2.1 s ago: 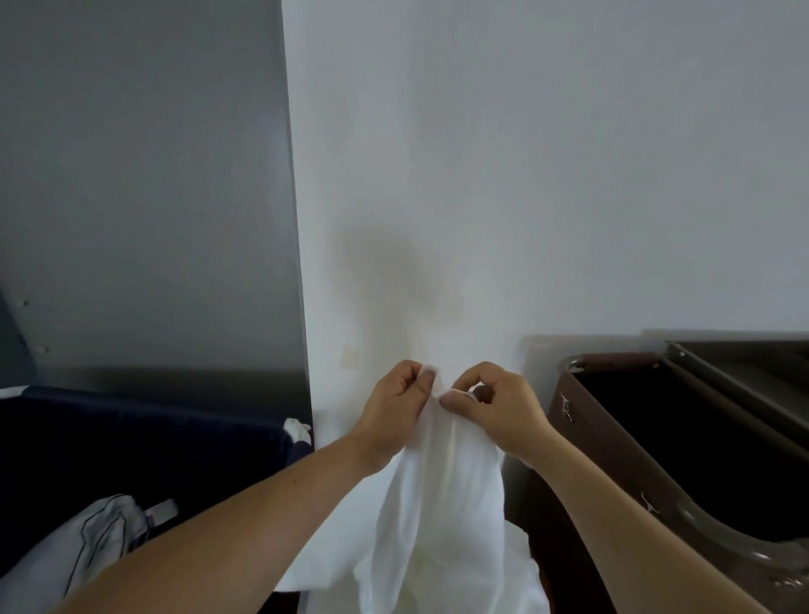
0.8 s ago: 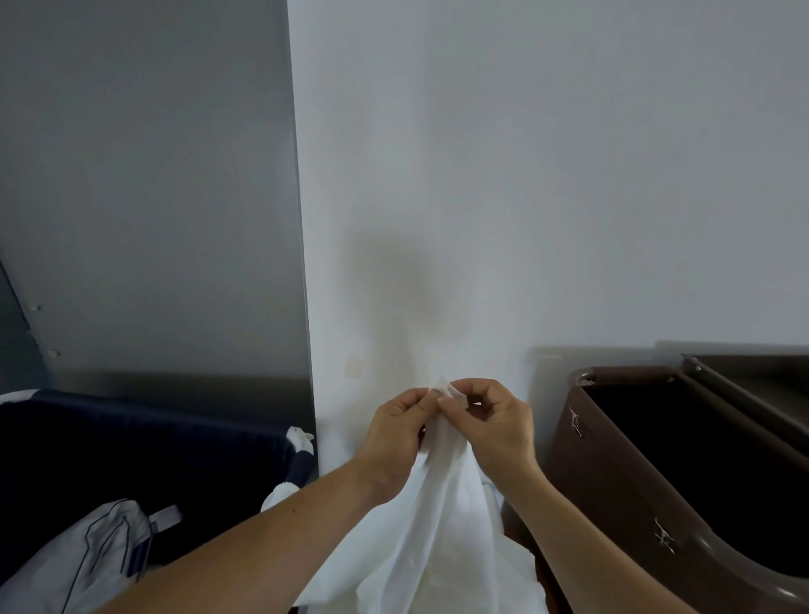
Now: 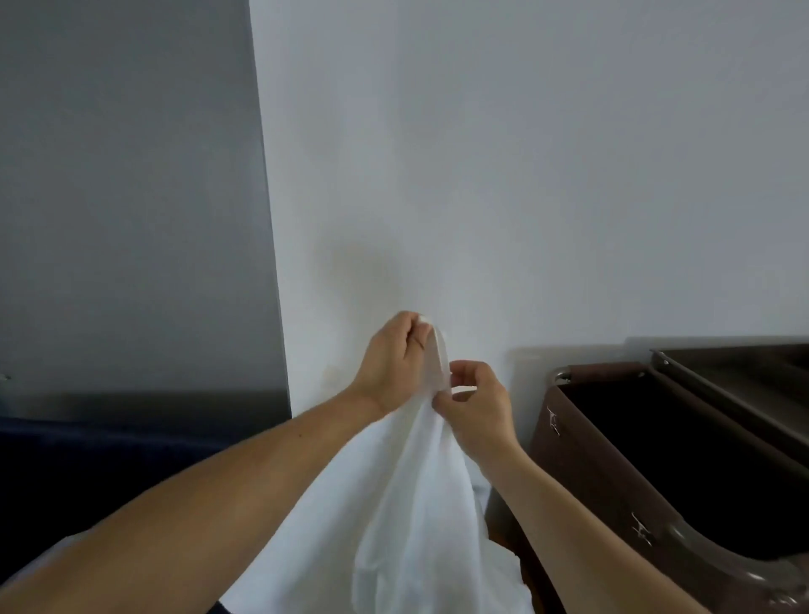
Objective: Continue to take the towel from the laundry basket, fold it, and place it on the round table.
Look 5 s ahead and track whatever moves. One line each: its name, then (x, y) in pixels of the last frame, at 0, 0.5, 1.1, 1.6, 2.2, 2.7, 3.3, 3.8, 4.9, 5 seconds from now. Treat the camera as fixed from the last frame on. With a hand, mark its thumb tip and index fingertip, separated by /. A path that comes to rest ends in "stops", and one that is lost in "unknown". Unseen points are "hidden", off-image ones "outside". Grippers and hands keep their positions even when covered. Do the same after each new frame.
white towel: (404, 506) (434, 386) (441, 452) (411, 449) (412, 445) (399, 450) (409, 464) (432, 518) (386, 454) (380, 462)
left hand: (422, 322)/(426, 341) (454, 67)/(461, 90) (466, 269)/(459, 295) (368, 240)/(358, 264) (440, 224)/(427, 248) (405, 227)/(391, 247) (326, 266)/(322, 286) (429, 335)/(427, 357) (413, 201)/(401, 221) (414, 211)/(401, 232)
right hand: (434, 393)/(446, 369) (490, 249)/(492, 251) (475, 310)/(468, 329) (493, 388)/(492, 406) (465, 378)/(459, 358) (461, 416)/(489, 441) (521, 410)/(526, 435) (440, 371)/(436, 379) (450, 462)/(447, 462) (428, 443)/(424, 444)

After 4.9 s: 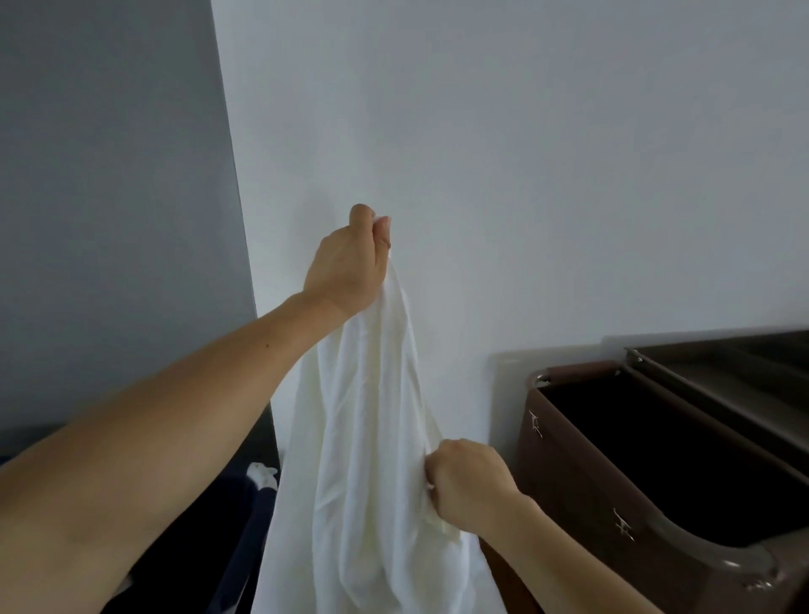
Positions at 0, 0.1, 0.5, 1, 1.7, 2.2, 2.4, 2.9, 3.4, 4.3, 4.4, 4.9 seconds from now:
white towel: (367, 468) (360, 477) (351, 481) (362, 480) (371, 469) (412, 486) (404, 549) (438, 554) (437, 580) (389, 488) (399, 423) (416, 430)
left hand: (382, 216)/(371, 236) (383, 226)/(372, 247) (333, 244)/(321, 262) (267, 290)/(256, 303) (263, 294)/(255, 309) (297, 316)/(290, 327) (327, 355)/(318, 366) (439, 398)/(432, 422) (429, 423)/(428, 439) (412, 320)/(411, 329) (411, 226)/(417, 231) (384, 230)/(390, 238)
right hand: (432, 473)/(429, 472) (408, 455)/(405, 456) (399, 539)/(427, 554) (524, 432)/(533, 445) (538, 416)/(536, 416) (605, 416)/(592, 412) (570, 448)/(574, 447) (461, 430)/(462, 437) (443, 432)/(440, 450) (447, 399)/(458, 364) (446, 373)/(470, 328) (436, 417)/(456, 400)

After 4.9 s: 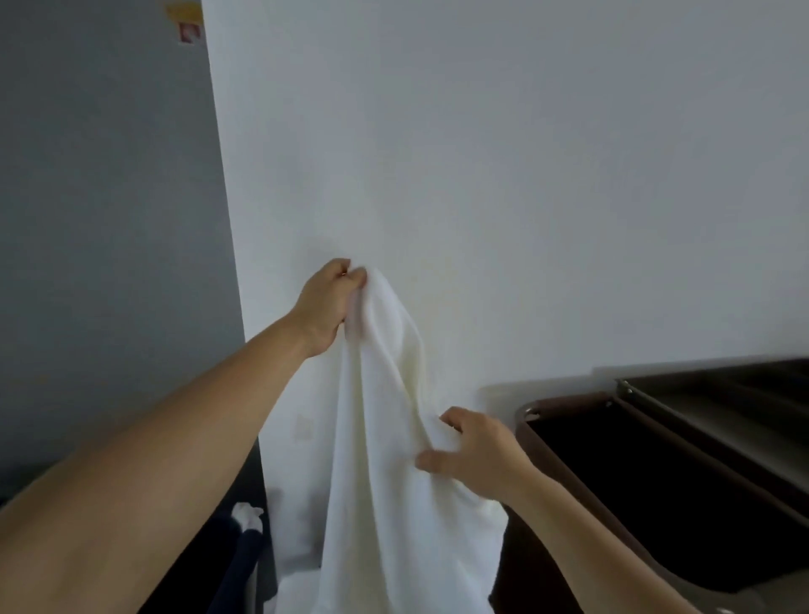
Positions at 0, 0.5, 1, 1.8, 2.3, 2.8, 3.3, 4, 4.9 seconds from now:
white towel: (392, 468) (359, 467) (339, 497) (350, 496) (350, 491) (358, 370) (345, 367) (353, 407) (349, 304)
left hand: (362, 270)/(369, 277) (325, 256)/(336, 257) (306, 289)/(319, 288) (297, 314)/(313, 311) (273, 317)/(283, 319) (223, 206)/(233, 219) (226, 196)/(230, 208) (206, 215)/(213, 235) (188, 138)/(197, 153)
right hand: (411, 455)/(433, 437) (394, 509)/(415, 488) (390, 501)/(370, 469) (441, 487)/(423, 492) (447, 483)/(463, 487) (466, 227)/(479, 236) (492, 164)/(495, 166) (498, 222)/(513, 207) (479, 153)/(472, 145)

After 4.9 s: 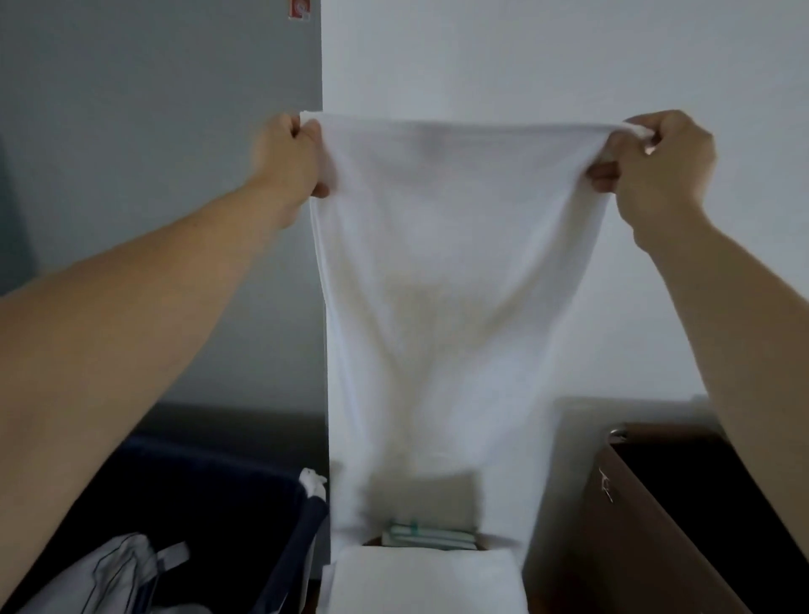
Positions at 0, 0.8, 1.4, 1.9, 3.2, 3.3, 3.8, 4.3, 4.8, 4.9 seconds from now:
white towel: (449, 304) outside outside outside outside outside outside outside outside outside
left hand: (309, 120)/(315, 135) outside (257, 605)/outside (341, 557)/(340, 568) outside outside outside outside outside outside
right hand: (628, 145)/(620, 134) outside outside (530, 597)/(529, 599) (497, 609)/(521, 597) outside/(513, 613) outside outside outside outside

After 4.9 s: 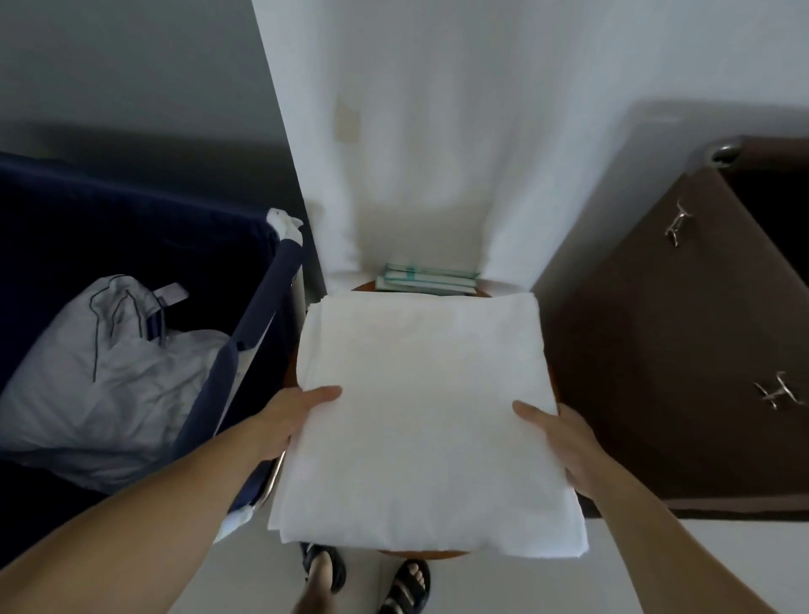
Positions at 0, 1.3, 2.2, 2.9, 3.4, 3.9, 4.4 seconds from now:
white towel: (426, 420) (426, 410) (448, 373) stops
white towel: (164, 386) (164, 386) (164, 386) (164, 386) (164, 386) (164, 386) (155, 372)
left hand: (345, 395)/(337, 402) (327, 380)/(325, 374) (304, 493)/(308, 435) outside outside (123, 386)/(102, 368) (126, 384)/(126, 390)
right hand: (511, 408)/(519, 410) (512, 402)/(531, 407) (435, 462)/(450, 425) (46, 465)/(90, 394) (67, 387)/(94, 354) (130, 383)/(146, 360) (111, 379)/(135, 355)

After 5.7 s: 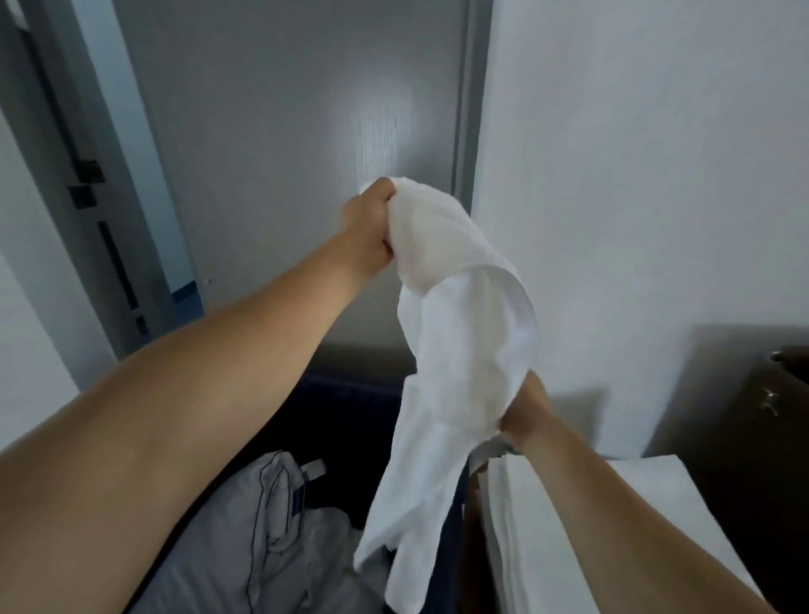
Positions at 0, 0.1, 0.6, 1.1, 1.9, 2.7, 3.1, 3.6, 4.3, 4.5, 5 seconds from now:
white towel: (455, 354) (471, 350) (641, 369) (624, 507) (629, 465) (661, 462) (664, 421) (622, 397) (630, 463) (651, 454) (658, 433)
left hand: (408, 193)/(404, 200) (397, 199)/(397, 208) (563, 203)/(561, 204) (686, 359)/(684, 360) (640, 348)/(655, 347) (758, 297)/(718, 275) (703, 323)/(669, 315) (650, 273)/(646, 286) (753, 345)/(734, 344) (703, 389)/(677, 339) (638, 424)/(622, 401)
right hand: (486, 374)/(477, 381) (540, 318)/(528, 313) (723, 301)/(696, 304) (691, 454)/(694, 385) (721, 370)/(727, 325) (774, 304)/(751, 303) outside/(796, 159) outside (705, 378)/(719, 366) (731, 319)/(733, 337) (792, 257)/outside

